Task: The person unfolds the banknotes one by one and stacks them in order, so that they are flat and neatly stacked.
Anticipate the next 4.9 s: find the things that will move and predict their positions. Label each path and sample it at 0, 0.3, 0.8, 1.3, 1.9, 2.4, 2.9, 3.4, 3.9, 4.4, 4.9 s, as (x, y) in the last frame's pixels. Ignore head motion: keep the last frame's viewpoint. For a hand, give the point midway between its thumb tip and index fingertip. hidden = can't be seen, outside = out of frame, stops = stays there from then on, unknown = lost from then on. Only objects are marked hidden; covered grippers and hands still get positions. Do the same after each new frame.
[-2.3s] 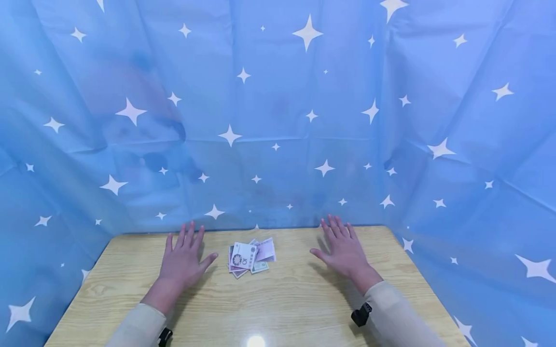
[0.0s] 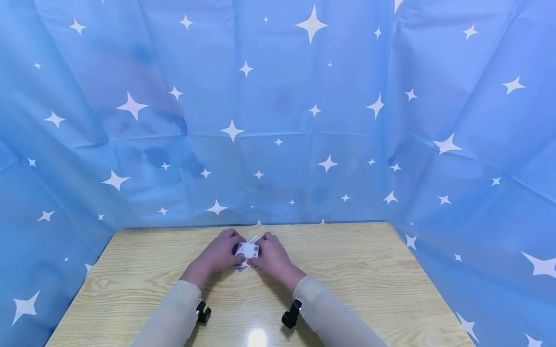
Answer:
pale blue 10 banknote: (247, 252) (248, 252) (249, 255) (252, 254) (254, 253) (263, 260) (270, 267) (271, 271) stops
left hand: (252, 251) (252, 249) (253, 248) (256, 246) (255, 247) (263, 261) (274, 268) (273, 261) stops
right hand: (258, 255) (258, 254) (260, 250) (260, 248) (270, 254) (275, 252) (279, 254) (279, 258) (280, 259) stops

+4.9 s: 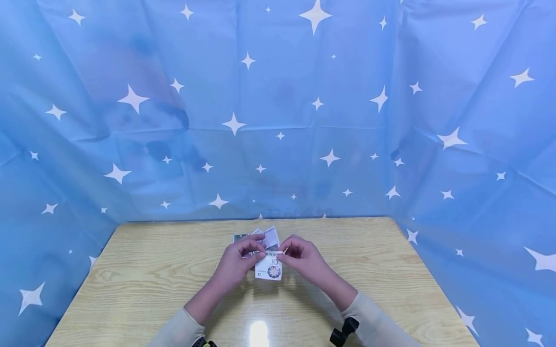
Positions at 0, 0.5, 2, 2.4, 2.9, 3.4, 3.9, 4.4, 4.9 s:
pale blue 10 banknote: (269, 266) (279, 267) (275, 267) (275, 275) (275, 282) stops
left hand: (271, 254) (270, 254) (264, 257) (266, 267) (267, 274) (267, 276) (267, 277) (263, 265) (263, 240)
right hand: (284, 256) (289, 255) (298, 254) (296, 262) (295, 271) (294, 274) (295, 274) (293, 263) (284, 235)

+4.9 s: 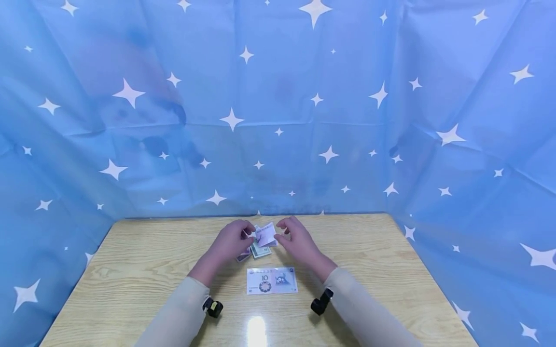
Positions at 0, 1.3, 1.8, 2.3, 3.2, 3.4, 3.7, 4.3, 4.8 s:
purple 5 banknote: (266, 235) (266, 236) (267, 235) (271, 238) (274, 244) (274, 248) (274, 257) (274, 267) (274, 269)
left hand: (261, 237) (269, 238) (270, 236) (272, 233) (274, 238) (274, 241) (275, 249) (274, 261) (276, 262)
right hand: (282, 232) (273, 237) (275, 238) (280, 233) (284, 240) (283, 242) (285, 249) (286, 256) (287, 260)

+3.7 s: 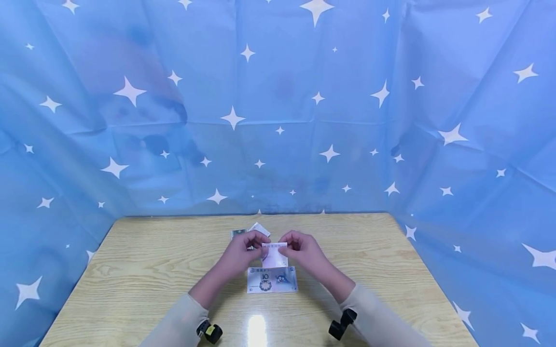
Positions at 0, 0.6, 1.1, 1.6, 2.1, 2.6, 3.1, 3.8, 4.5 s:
purple 5 banknote: (275, 255) (274, 266) stops
left hand: (275, 248) (274, 260) (276, 260) (277, 260) (278, 260) (278, 257) (275, 257) (274, 255) (268, 255)
right hand: (286, 248) (287, 255) (287, 259) (288, 257) (289, 256) (291, 255) (293, 253) (296, 253) (300, 252)

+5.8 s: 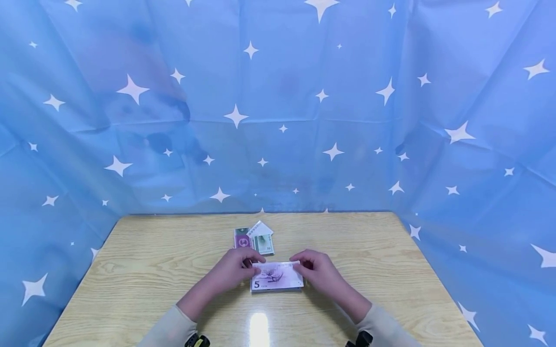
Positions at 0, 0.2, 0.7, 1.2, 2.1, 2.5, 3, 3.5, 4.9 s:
left hand: (269, 267) (269, 269) (268, 270) (267, 272) (266, 272) (266, 272) (265, 260) (265, 241) (269, 240)
right hand: (299, 265) (298, 266) (297, 268) (296, 269) (296, 270) (296, 270) (295, 262) (282, 243) (273, 242)

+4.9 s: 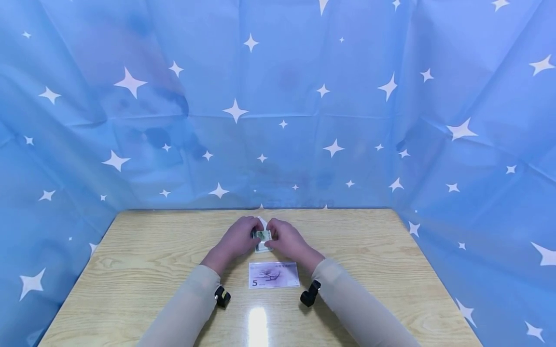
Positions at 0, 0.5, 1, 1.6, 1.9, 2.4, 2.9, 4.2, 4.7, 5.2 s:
green banknote: (263, 240) (264, 241) (264, 237) (269, 239) (272, 242) (274, 246) (274, 248) (275, 247) (272, 247) (272, 252)
left hand: (268, 236) (268, 233) (266, 230) (268, 236) (272, 243) stops
right hand: (272, 238) (274, 237) (279, 236) (284, 232) (284, 232) (285, 235) (288, 240) (290, 240) (296, 240) (300, 245)

